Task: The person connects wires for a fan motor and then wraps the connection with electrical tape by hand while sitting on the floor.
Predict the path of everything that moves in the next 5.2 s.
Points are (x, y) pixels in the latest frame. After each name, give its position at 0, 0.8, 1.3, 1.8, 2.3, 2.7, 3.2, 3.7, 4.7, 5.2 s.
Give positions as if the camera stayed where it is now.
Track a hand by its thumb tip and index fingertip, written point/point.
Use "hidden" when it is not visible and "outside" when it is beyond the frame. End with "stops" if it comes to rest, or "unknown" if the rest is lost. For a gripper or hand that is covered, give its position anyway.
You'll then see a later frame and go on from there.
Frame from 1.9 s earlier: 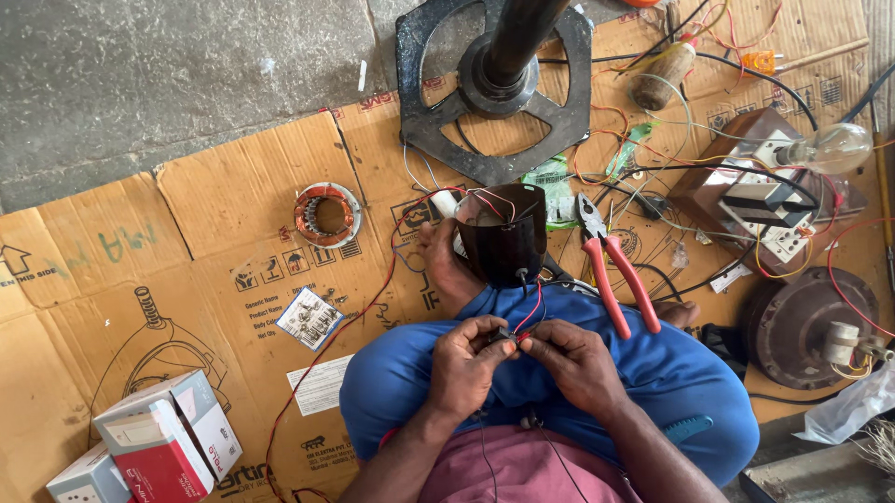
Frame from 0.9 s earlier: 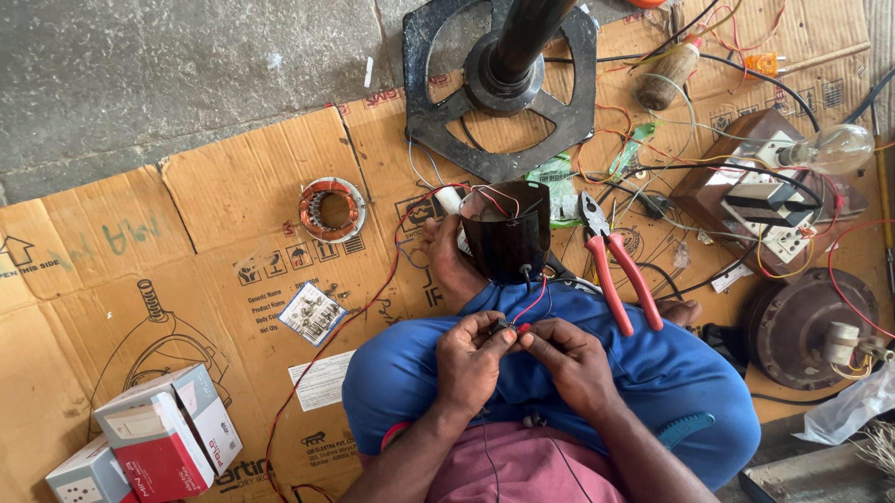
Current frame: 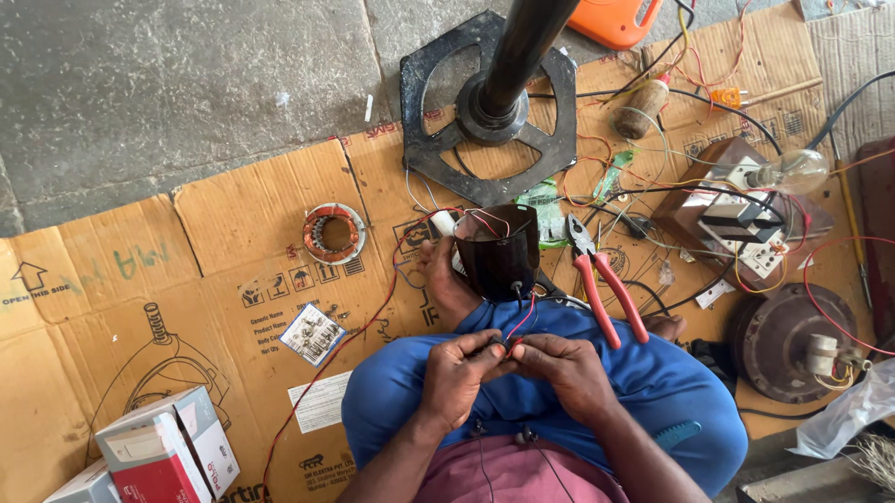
left hand: (498, 347)/(502, 335) (501, 354)/(497, 336) (484, 339)/(490, 333) (482, 336)/(491, 336) (493, 343)/(494, 332) (496, 347)/(498, 330) (497, 349)/(496, 331) (492, 342)/(498, 335) (515, 302)/(519, 307) unknown
right hand: (522, 349)/(511, 345) (519, 341)/(509, 343) (526, 357)/(514, 329) (509, 355)/(506, 348) (515, 357)/(511, 356) (515, 356)/(521, 361) (513, 349)/(515, 360) (530, 345)/(517, 337) (512, 363)/(502, 359) unknown

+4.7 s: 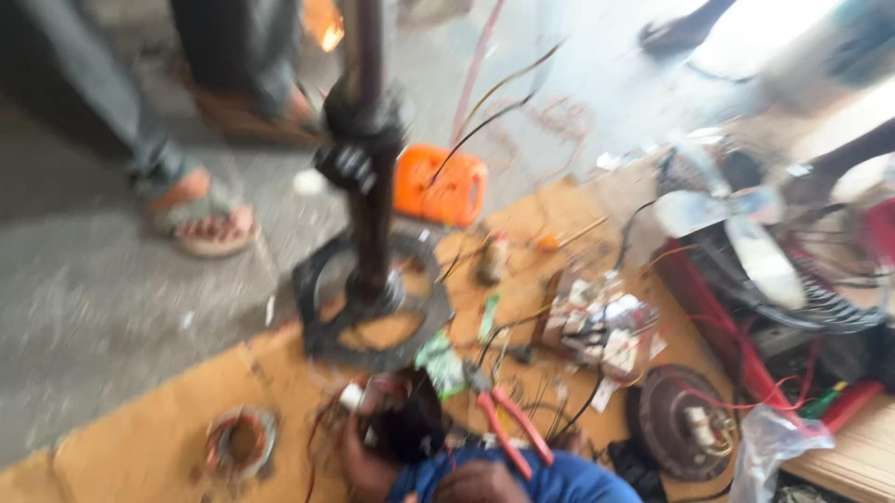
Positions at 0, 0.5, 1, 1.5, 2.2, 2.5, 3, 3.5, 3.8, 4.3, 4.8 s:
red and black wire leads with small black connector: hidden hidden hidden (461, 475) (460, 473) (463, 480) (461, 482) (462, 482) (461, 487) (447, 487) (447, 487)

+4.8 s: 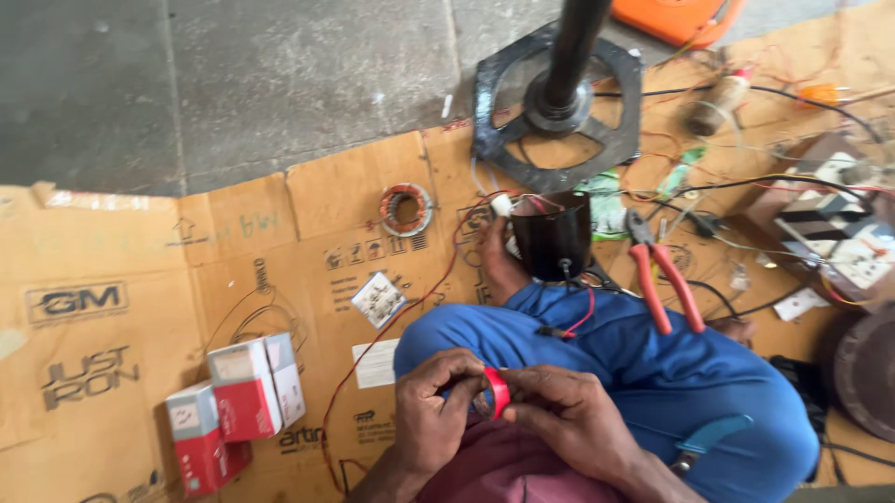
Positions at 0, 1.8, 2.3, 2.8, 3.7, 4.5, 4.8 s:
roll of red electrical tape: (491, 393) hidden hidden hidden (574, 320) stops
left hand: (478, 375)/(477, 368) (531, 209)/(519, 195) (528, 209)/(512, 193) (537, 235)/(521, 210) (579, 353)/(579, 290) (585, 353)/(587, 289) (591, 360)/(590, 293)

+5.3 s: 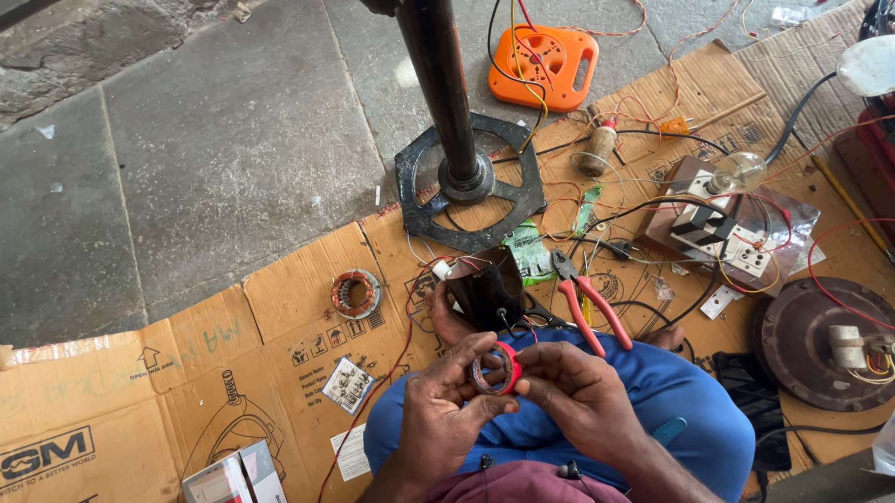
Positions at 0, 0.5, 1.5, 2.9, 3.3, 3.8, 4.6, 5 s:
roll of red electrical tape: (494, 369) (496, 375) (497, 382) (486, 386) (482, 382) (499, 378) (490, 377) (484, 394)
left hand: (506, 397)/(493, 340) (507, 406)/(496, 347) (515, 418)/(504, 359) (501, 417)/(491, 360) (495, 414)/(483, 356) (518, 410)/(503, 395) (508, 404)/(501, 396) (474, 395)/(492, 390)
right hand: (525, 386)/(516, 360) (527, 387)/(525, 383) (530, 386)/(539, 379) (526, 393)/(530, 385) (519, 386)/(514, 373) (530, 372)/(530, 366) (542, 376)/(546, 380) (555, 358)/(550, 364)

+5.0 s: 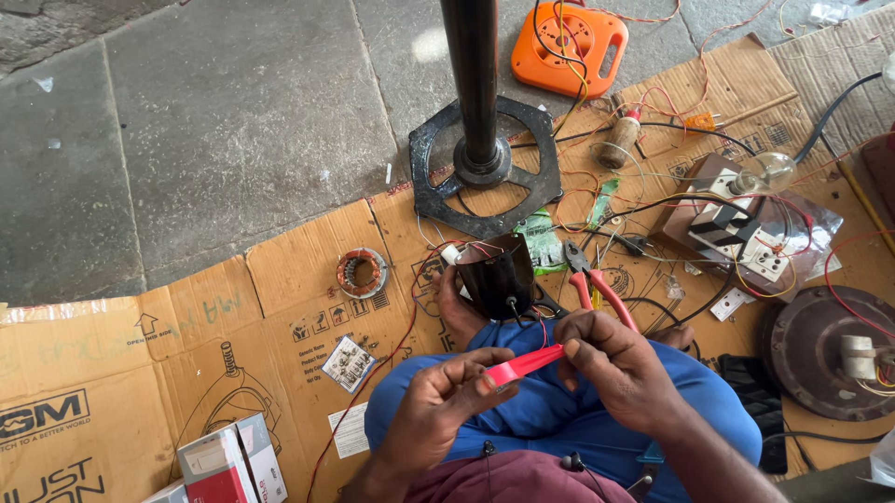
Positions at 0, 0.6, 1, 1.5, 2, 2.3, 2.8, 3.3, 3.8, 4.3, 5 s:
roll of red electrical tape: (496, 377) (468, 362) (492, 402) (481, 382) (476, 402) (475, 402) (476, 413) (437, 439) hidden hidden hidden
strip of red electrical tape: (540, 358) (520, 357) (544, 417) hidden hidden hidden hidden hidden (528, 389) (550, 436) (606, 399)
left hand: (487, 378)/(505, 374) (495, 393)/(477, 380) (515, 473)/(501, 428) (508, 439)/(495, 394) (491, 419)/(475, 410) (479, 405)/(478, 406) (483, 419)/(470, 424) (455, 458)/(445, 439) (518, 385)/(517, 359) (510, 442)/(529, 436) (523, 383)/(529, 359)
right hand: (572, 345)/(566, 351) (552, 356)/(541, 351) (568, 435)/(513, 348) (513, 394)/(502, 378) (496, 398)/(499, 395) (497, 391)/(495, 390) (482, 376)/(491, 377) (533, 388)/(547, 308) (542, 460)/(516, 371) (577, 406)/(535, 411) (615, 394)/(605, 389)

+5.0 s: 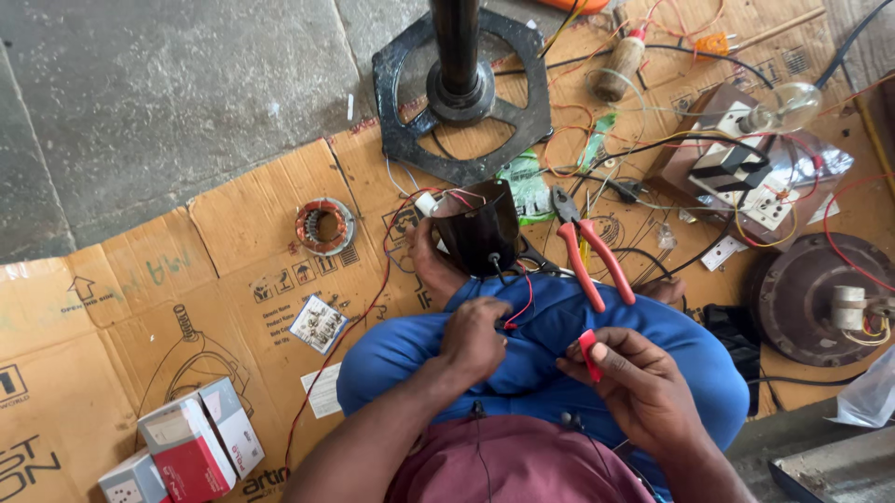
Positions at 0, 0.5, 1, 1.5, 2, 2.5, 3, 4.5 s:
red and black wire leads with small black connector: (505, 324) (515, 338) (525, 335) (523, 331) (523, 335) (525, 335) (516, 338) (514, 354)
strip of red electrical tape: (590, 355) (531, 337) (535, 331) (530, 330) (527, 335) (529, 334) (521, 339) (533, 359)
left hand: (501, 332)/(509, 307) (513, 344)/(513, 327) (517, 345)/(511, 314) (524, 352)/(532, 330) (525, 354)/(530, 341) (524, 339)/(530, 337) (516, 338)/(509, 337) (506, 343)/(521, 347)
right hand: (600, 351)/(589, 345) (543, 341)/(539, 343) (545, 334)/(554, 339) (540, 334)/(549, 338) (535, 337)/(546, 340) (537, 338)/(542, 340) (529, 345)/(529, 345) (548, 356)/(529, 352)

